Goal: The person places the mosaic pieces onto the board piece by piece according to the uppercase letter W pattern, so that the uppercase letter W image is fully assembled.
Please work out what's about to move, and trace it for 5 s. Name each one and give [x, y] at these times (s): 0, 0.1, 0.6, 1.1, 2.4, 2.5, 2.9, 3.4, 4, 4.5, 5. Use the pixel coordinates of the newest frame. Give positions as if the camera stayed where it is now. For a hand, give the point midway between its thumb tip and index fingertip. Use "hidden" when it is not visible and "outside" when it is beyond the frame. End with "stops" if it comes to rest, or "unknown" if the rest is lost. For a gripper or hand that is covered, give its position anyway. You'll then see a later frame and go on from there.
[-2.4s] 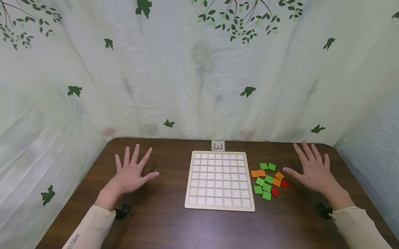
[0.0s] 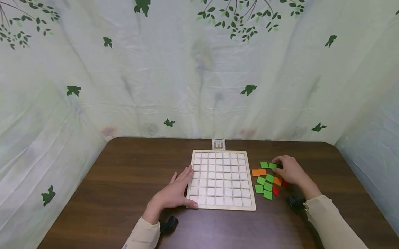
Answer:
green square tile: [272, 165] [273, 165] [269, 163] [258, 162] [241, 164] [240, 165] [237, 167] [236, 168] stops
right hand: [267, 167] [267, 166] [262, 163] [252, 163] [234, 165] [233, 165] [231, 167] [229, 168] [229, 168] [229, 167] [243, 161]

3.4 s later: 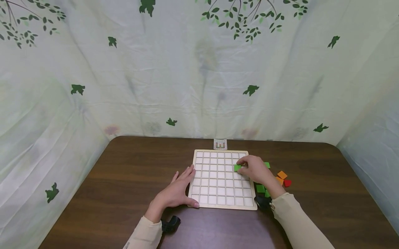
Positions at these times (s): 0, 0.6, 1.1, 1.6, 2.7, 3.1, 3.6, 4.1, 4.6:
right hand: [231, 168] [230, 168] [231, 167] [245, 161] [275, 168] [276, 172] stops

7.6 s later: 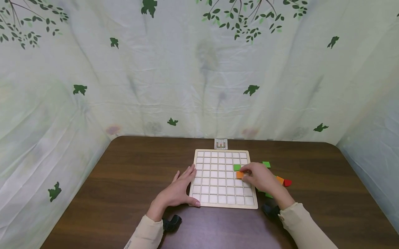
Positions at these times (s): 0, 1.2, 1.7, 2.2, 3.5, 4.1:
right hand: [235, 174] [235, 172] [247, 171] [258, 171] [265, 177] [266, 178]

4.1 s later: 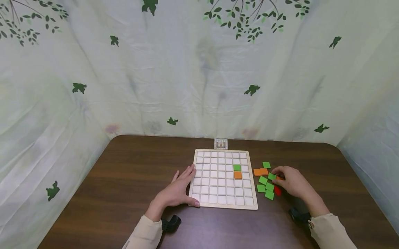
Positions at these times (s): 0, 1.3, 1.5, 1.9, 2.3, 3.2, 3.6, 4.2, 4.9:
green square tile: [272, 176] [253, 178] [250, 179] [245, 180] [241, 182] stops
right hand: [266, 178] [247, 178] [244, 179] [239, 181] [236, 182] [232, 183] [232, 183] [237, 180] [259, 179]

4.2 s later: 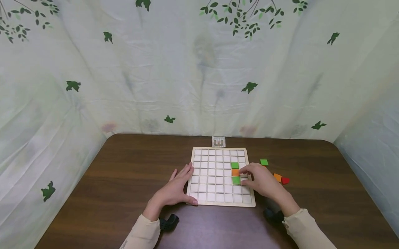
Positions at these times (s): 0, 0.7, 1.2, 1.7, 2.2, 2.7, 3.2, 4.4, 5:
red quarter-circle tile: [285, 181] [285, 181] [285, 181] [285, 181] [285, 181] [286, 181] [286, 181] [269, 181] [256, 182]
right hand: [234, 179] [257, 177] [271, 179] [278, 180] [278, 181] [278, 182] [278, 183] [261, 182] [249, 183]

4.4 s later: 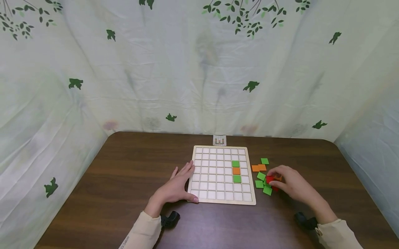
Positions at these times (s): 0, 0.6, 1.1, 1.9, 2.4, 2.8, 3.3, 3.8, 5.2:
red quarter-circle tile: [270, 179] [257, 180] [246, 182] [239, 186] stops
right hand: [262, 180] [250, 182] [240, 184] [232, 188] [231, 188] [232, 187] [232, 187] [243, 181] [263, 163]

